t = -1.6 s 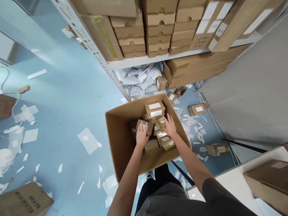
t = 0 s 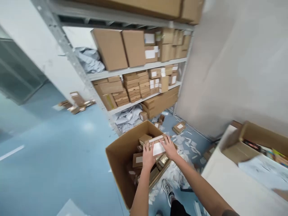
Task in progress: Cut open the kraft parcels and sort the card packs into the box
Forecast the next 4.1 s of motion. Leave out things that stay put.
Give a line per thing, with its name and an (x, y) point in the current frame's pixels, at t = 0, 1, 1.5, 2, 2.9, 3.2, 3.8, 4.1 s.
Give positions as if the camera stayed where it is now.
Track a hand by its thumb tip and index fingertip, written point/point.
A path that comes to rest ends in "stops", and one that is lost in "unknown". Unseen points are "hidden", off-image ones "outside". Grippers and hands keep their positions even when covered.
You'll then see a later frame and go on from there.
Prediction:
small taped kraft parcel with white labels: (157, 146) outside outside outside (284, 214) outside outside outside
left hand: (154, 157)/(153, 142) outside outside outside outside/(274, 198) (287, 212)/(276, 193) outside/(282, 202) outside/(281, 191)
right hand: (168, 150)/(159, 139) outside outside outside outside outside outside outside

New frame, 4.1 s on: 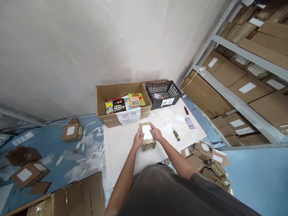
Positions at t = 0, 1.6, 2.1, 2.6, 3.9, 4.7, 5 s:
small taped kraft parcel with white labels: (147, 136) (150, 137) (151, 137) (151, 137) (154, 136) (151, 139) (150, 139)
black and yellow utility knife: (176, 134) (176, 137) (152, 132) (152, 132) (164, 130) (161, 129) (165, 138)
left hand: (144, 135)/(139, 128) (149, 145)/(145, 130) (152, 147)/(146, 131) (155, 145)/(147, 132) (158, 144)/(147, 133) (155, 148)/(155, 141) (156, 148)/(155, 140)
right hand: (151, 131)/(151, 124) (175, 138)/(176, 137) (153, 135)/(151, 130) (151, 140)/(150, 130) (161, 135)/(165, 127) (161, 132)/(160, 129) (166, 140)/(166, 139)

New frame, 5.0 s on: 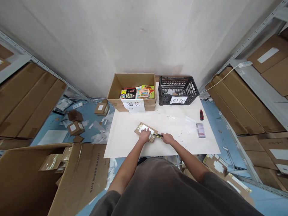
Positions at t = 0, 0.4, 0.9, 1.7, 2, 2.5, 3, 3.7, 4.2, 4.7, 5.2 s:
small taped kraft parcel with white labels: (146, 131) (146, 131) (147, 132) (148, 133) (148, 133) (148, 133) (148, 133) (148, 133) (147, 132) (147, 131) (141, 134)
black and yellow utility knife: (160, 136) (159, 134) (160, 138) (163, 140) (160, 138) (160, 138) (159, 139) (173, 134) (156, 121) (158, 134) (154, 128)
left hand: (148, 142)/(151, 134) (149, 142)/(151, 133) (149, 141)/(151, 133) (151, 134)/(150, 126) (151, 132)/(150, 127) (151, 132)/(150, 127) (151, 132)/(150, 127) (151, 132)/(150, 126) (147, 133)/(141, 130) (145, 139)/(149, 135) (144, 143)/(145, 135)
right hand: (161, 137)/(161, 137) (158, 136)/(162, 137) (158, 138)/(162, 141) (162, 140)/(163, 141) (161, 140)/(162, 138) (160, 141)/(161, 139) (159, 142)/(160, 140) (172, 136)/(174, 135) (152, 124)/(156, 123) (154, 136)/(158, 135) (151, 130)/(154, 129)

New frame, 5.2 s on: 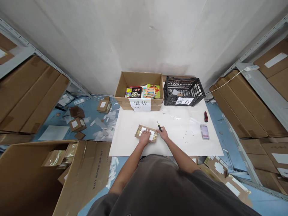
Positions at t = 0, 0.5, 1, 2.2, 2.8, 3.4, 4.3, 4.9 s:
small taped kraft parcel with white labels: (147, 134) (147, 133) (147, 134) (147, 134) (147, 133) (148, 130) (144, 128) (143, 128)
black and yellow utility knife: (160, 128) (160, 135) (164, 140) (173, 140) (157, 122) (156, 136) (151, 139) (146, 123)
left hand: (150, 142)/(151, 135) (150, 142)/(151, 133) (152, 137)/(152, 130) (151, 134)/(151, 128) (145, 136)/(144, 131) (143, 133)/(141, 128) (140, 133)/(138, 130) (142, 136)/(142, 122)
right hand: (157, 130)/(160, 129) (158, 137)/(163, 138) (162, 139)/(165, 144) (171, 141)/(173, 140) (152, 125)/(157, 124) (152, 135)/(151, 131) (148, 137)/(148, 133) (145, 126)/(146, 121)

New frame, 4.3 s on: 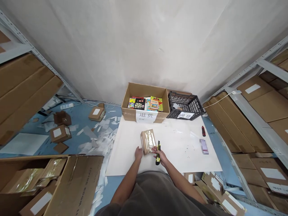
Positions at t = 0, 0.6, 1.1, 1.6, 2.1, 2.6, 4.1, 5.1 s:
small taped kraft parcel with white labels: (148, 142) (148, 141) (149, 142) (149, 141) (153, 142) (153, 143) (152, 147) (152, 146)
black and yellow utility knife: (158, 154) (152, 136) (152, 140) (157, 154) (167, 147) (166, 141) (163, 151) (167, 157)
left hand: (144, 146)/(141, 143) (147, 150)/(146, 134) (147, 150)/(146, 134) (148, 150)/(146, 135) (154, 150)/(149, 137) (158, 155)/(160, 146) (155, 157)/(158, 146) (156, 155)/(158, 145)
right hand: (156, 152)/(153, 147) (151, 139)/(152, 134) (147, 142)/(149, 137) (153, 155)/(154, 152) (163, 149)/(166, 145) (160, 146)/(166, 139) (163, 151)/(165, 155) (165, 151)/(165, 158)

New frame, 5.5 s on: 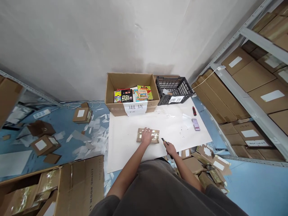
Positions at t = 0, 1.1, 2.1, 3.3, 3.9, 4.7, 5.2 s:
black and yellow utility knife: (166, 144) (180, 137) (162, 140) (160, 138) (167, 141) (173, 133) (170, 142)
left hand: (154, 136)/(152, 130) (151, 136)/(151, 129) (151, 144)/(156, 140) (152, 145)/(151, 137) (151, 140)/(149, 130) (149, 136)/(149, 130) (147, 136)/(147, 130)
right hand: (164, 141)/(165, 147) (177, 137)/(179, 138) (158, 139)/(161, 139) (159, 141)/(162, 142) (165, 141)/(167, 145) (172, 136)/(174, 135) (170, 138)/(169, 143)

